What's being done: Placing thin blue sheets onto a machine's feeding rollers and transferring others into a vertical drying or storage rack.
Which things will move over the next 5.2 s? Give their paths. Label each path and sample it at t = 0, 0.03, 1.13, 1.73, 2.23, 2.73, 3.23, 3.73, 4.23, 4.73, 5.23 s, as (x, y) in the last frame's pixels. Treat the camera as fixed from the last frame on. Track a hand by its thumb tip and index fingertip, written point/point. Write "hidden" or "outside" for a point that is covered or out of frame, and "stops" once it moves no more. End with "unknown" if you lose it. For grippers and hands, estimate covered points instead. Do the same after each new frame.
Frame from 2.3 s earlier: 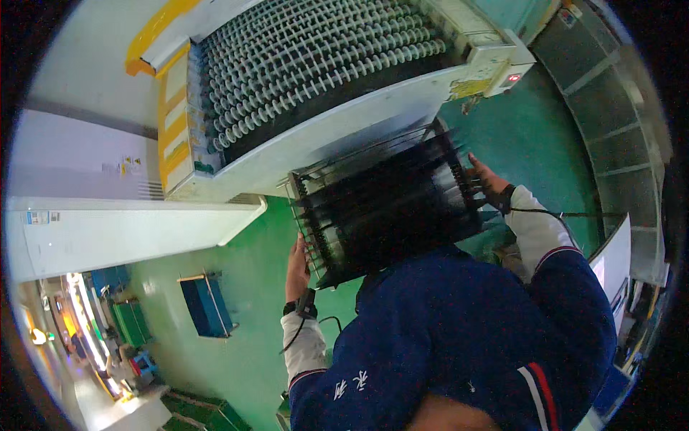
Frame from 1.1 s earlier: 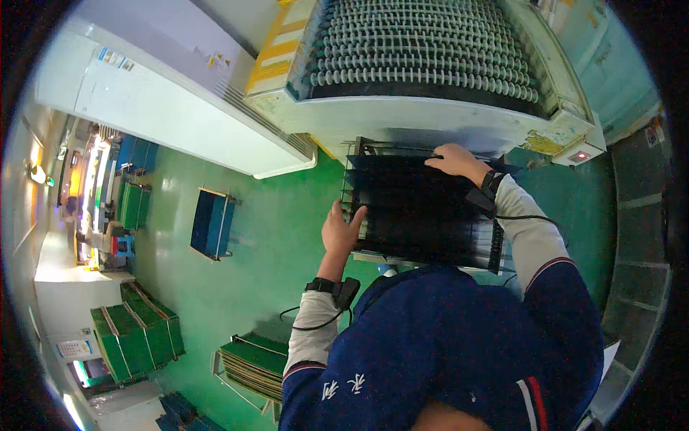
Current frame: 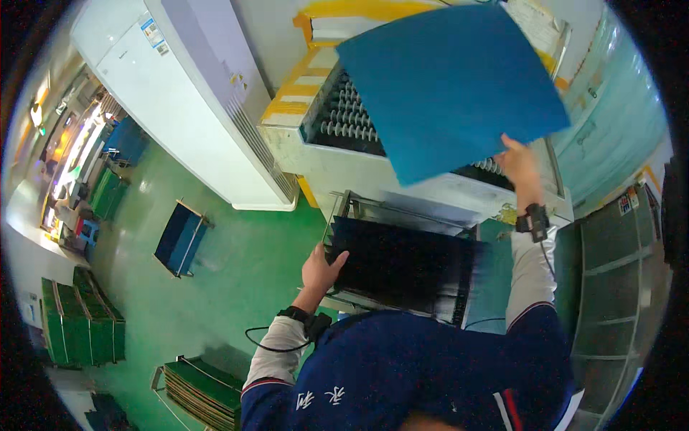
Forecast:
thin blue sheet: (450, 91) (452, 93) (428, 89) (436, 84) (429, 80) stops
thin blue sheet: hidden hidden hidden hidden hidden (403, 232) (394, 232) (385, 223) (392, 215) (425, 168) (430, 128)
right hand: (503, 143)/(503, 134) (495, 146)/(493, 139) (411, 127)/(415, 112) (417, 110)/(422, 100) (398, 154)/(397, 149) (408, 231)/(413, 229) (405, 229)/(416, 233) (410, 228)/(416, 224) (419, 224)/(423, 217) (481, 163)/(485, 155) (478, 164)/(480, 160)

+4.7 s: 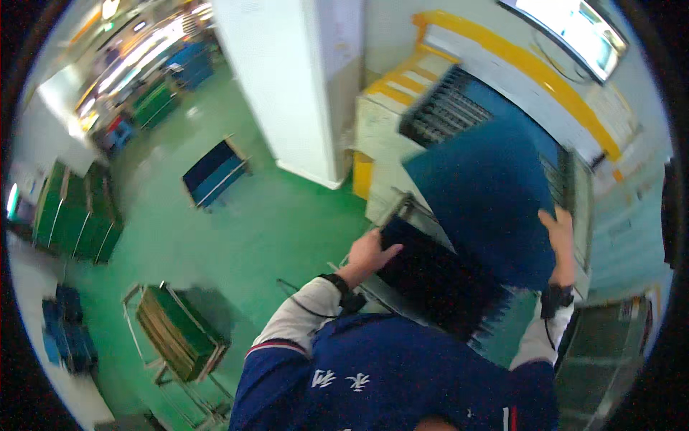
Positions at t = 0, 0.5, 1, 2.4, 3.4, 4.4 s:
thin blue sheet: (490, 199) (507, 165) (506, 168) (503, 147) stops
thin blue sheet: hidden hidden hidden (441, 254) (438, 242) (443, 236)
right hand: (539, 215)/(543, 210) (532, 215)/(534, 212) (499, 216)/(490, 218) (455, 257)/(459, 260) (455, 259)/(465, 258) (460, 260)/(471, 254)

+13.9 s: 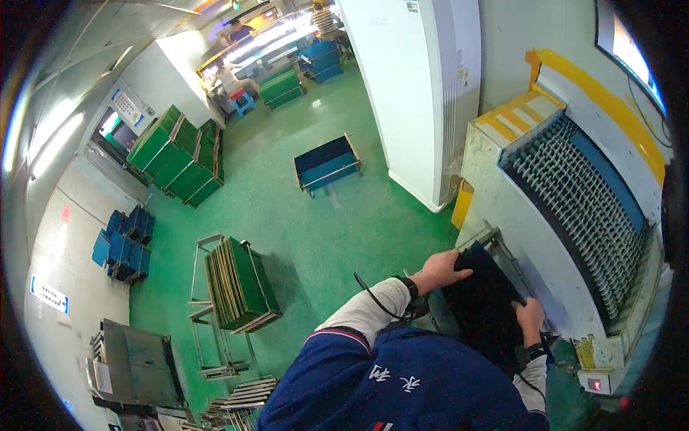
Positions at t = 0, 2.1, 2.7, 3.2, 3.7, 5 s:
thin blue sheet: (501, 277) (516, 276) (599, 204) (599, 218) (609, 191) (609, 191)
right hand: (514, 304)/(525, 306) (565, 297)/(573, 287) (603, 283)/(608, 274) (594, 261)/(590, 263) (586, 233)/(577, 236) (568, 233)/(576, 226)

